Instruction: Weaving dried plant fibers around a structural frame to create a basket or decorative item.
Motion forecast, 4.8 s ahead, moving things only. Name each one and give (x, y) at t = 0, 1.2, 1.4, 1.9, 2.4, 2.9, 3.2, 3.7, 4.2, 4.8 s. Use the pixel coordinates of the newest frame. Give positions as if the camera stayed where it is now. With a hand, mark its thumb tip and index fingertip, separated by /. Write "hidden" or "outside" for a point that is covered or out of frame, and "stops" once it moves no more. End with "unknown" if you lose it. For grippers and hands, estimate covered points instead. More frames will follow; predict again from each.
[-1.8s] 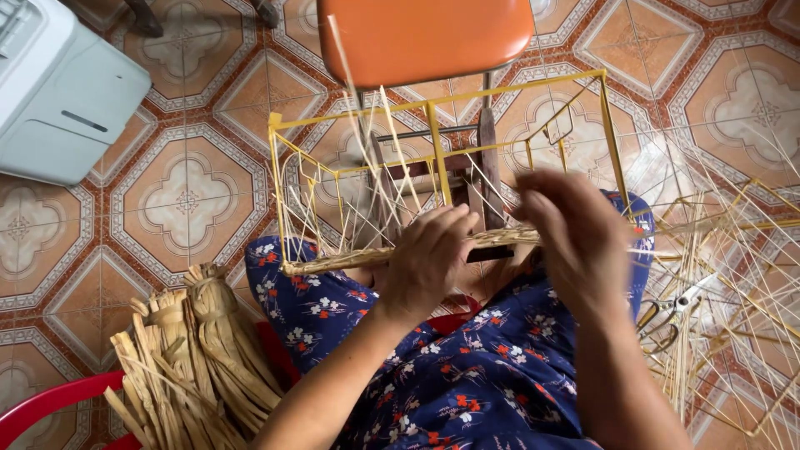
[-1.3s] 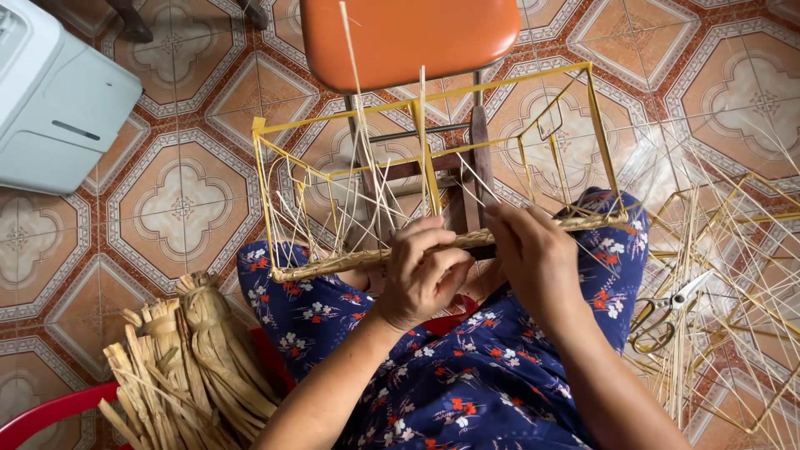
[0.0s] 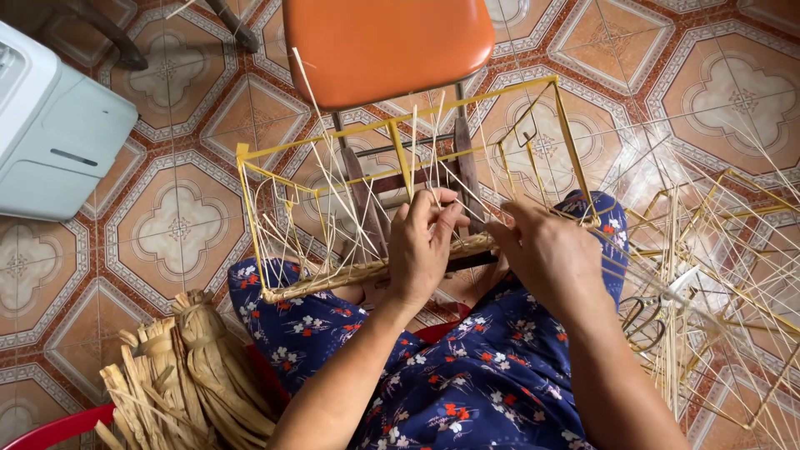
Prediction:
left hand: (459, 204)/(453, 200) (481, 218)/(463, 238) (482, 229)/(466, 234) (470, 239)/(483, 232) (487, 248)/(472, 241) (478, 229)/(468, 235) (476, 220)/(462, 219) (489, 241)/(477, 228) (508, 238)/(503, 224) (491, 238)/(484, 241)
right hand: (491, 225)/(504, 208) (472, 177)/(471, 180) (467, 196)/(471, 194) (491, 212)/(496, 216) (467, 149)/(462, 167) (473, 154)/(462, 158) (497, 223)/(490, 209) (481, 177)/(482, 181) (517, 184)/(514, 188) (483, 159)/(481, 168)

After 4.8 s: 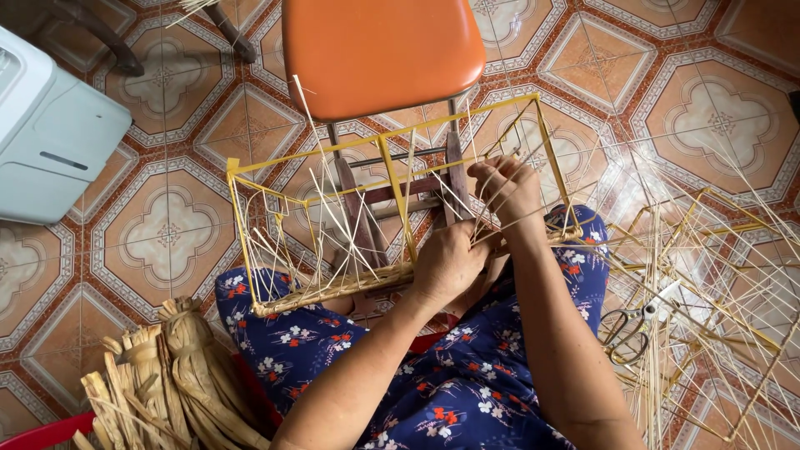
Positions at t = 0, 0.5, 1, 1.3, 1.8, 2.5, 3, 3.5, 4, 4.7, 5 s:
left hand: (484, 243)/(478, 245) (478, 209)/(485, 221) (480, 209)/(487, 223) (475, 214)/(482, 224) (505, 234)/(492, 229) (499, 208)/(503, 222) (528, 236)/(516, 230) (535, 247)/(532, 243) (523, 246)/(507, 244) (531, 224)/(521, 229) (505, 210)/(504, 221)
right hand: (477, 165)/(475, 174) (509, 258)/(503, 239) (522, 232)/(523, 223) (496, 168)/(495, 166) (495, 170)/(488, 164) (528, 177)/(527, 171) (534, 179)/(522, 170) (559, 210)/(543, 201) (510, 160)/(510, 142) (565, 238)/(571, 215) (539, 180)/(548, 159)

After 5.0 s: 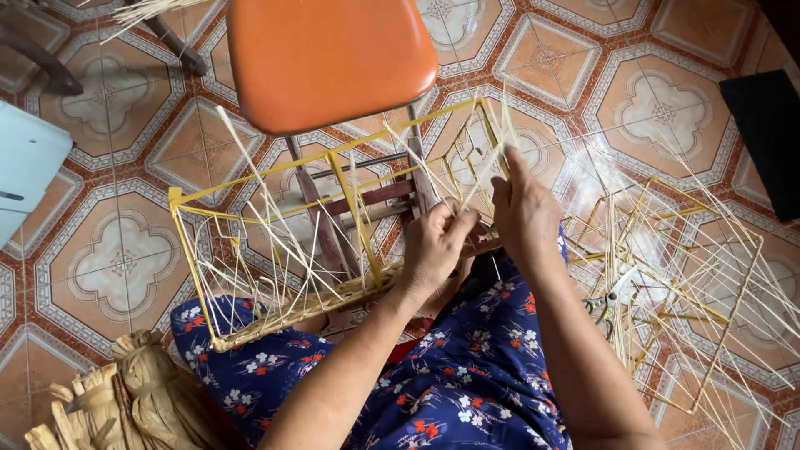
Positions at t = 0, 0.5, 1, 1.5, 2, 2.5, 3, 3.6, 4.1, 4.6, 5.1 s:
yellow wire basket frame with woven fiber panel: (350, 222) (355, 229) (352, 221) (371, 214) (326, 225) (174, 244) (373, 225) (386, 287) (363, 335) (357, 340) (351, 335)
left hand: (468, 214)/(469, 225) (458, 204)/(466, 215) (513, 252)/(497, 236) (489, 267)/(479, 239) (285, 183)/(286, 170) outside (279, 355)/(282, 343) outside (271, 409)/(265, 396) (249, 438)/(283, 401) outside/(186, 351)
right hand: (498, 182)/(504, 160) (493, 165)/(493, 144) (605, 189)/(604, 152) (549, 247)/(556, 218) (477, 225)/(476, 202) (499, 113)/(474, 93) (509, 275)/(502, 267) (529, 305)/(523, 290) (587, 337)/(595, 284) outside/(334, 385) (254, 312)/(249, 311)

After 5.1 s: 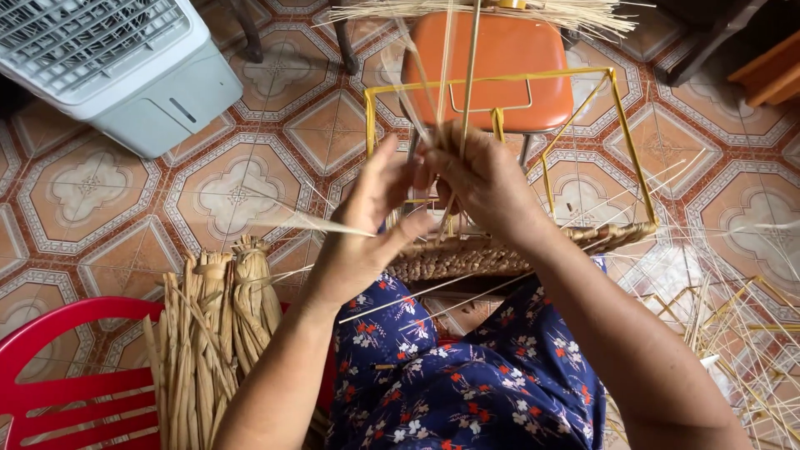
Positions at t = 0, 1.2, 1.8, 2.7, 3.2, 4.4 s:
yellow wire basket frame with woven fiber panel: (506, 181) (478, 172) (493, 151) (494, 155) (485, 166) (492, 167)
left hand: (420, 217)/(400, 141) (433, 171)/(413, 162) (578, 212)/(538, 195) (544, 135)/(547, 145) (547, 71)/(538, 94) (596, 209)/(588, 199)
right hand: (432, 154)/(423, 158) (563, 158)/(568, 160) (604, 132)/(615, 137) (611, 138)/(603, 139) (523, 156)/(541, 109) (626, 217)/(619, 188)

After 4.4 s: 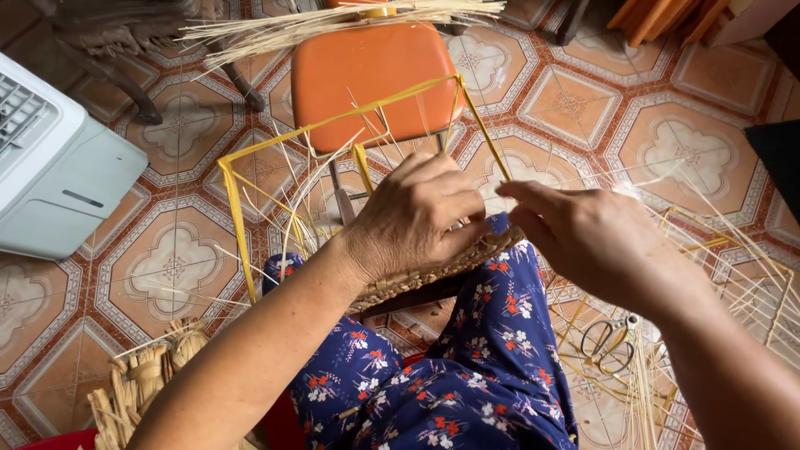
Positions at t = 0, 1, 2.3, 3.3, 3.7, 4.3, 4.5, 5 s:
yellow wire basket frame with woven fiber panel: (372, 202) (374, 200) (378, 115) (423, 230) (425, 226) (400, 224) (407, 220) (415, 214)
left hand: (482, 221)/(473, 212) (492, 242)/(467, 226) unknown
right hand: (515, 218)/(506, 186) (500, 206)/(493, 173) (611, 111)/(615, 99) (541, 265)/(536, 252) (553, 274)/(562, 257) (349, 315)/(347, 277) (325, 272)/(326, 266) (323, 244)/(318, 241)

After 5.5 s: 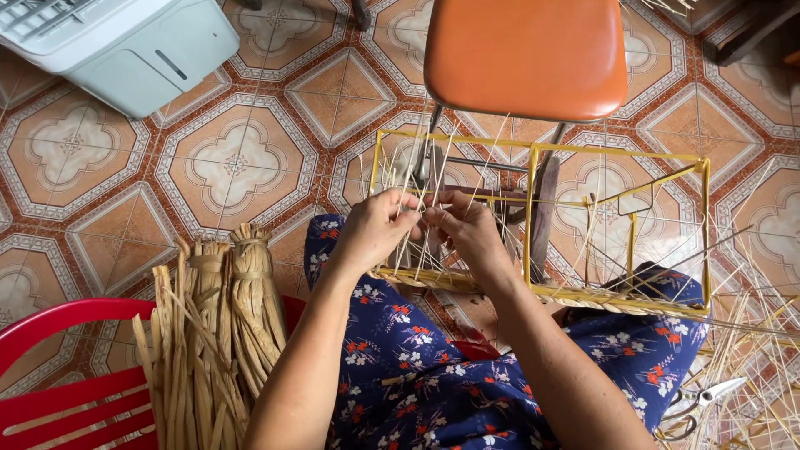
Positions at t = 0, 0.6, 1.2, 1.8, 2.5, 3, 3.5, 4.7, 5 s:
yellow wire basket frame with woven fiber panel: (538, 225) (534, 221) (534, 220) (532, 229) (535, 215) (541, 210) (542, 208) (542, 209) (538, 203)
left hand: (416, 216)/(413, 210) (440, 247)/(433, 228) (427, 235)/(420, 206) (438, 238)/(446, 227) (464, 260)/(468, 273) (468, 273)/(467, 255) (471, 282)/(464, 275) (484, 276)/(478, 277) (470, 251)/(470, 261)
right hand: (430, 211)/(424, 209) (601, 241)/(587, 233) (455, 221)/(444, 227) (475, 204)/(444, 207) (470, 201)/(472, 167) (485, 270)/(470, 239) (500, 281)/(504, 271) (514, 287)/(535, 294) (540, 278)/(539, 264)

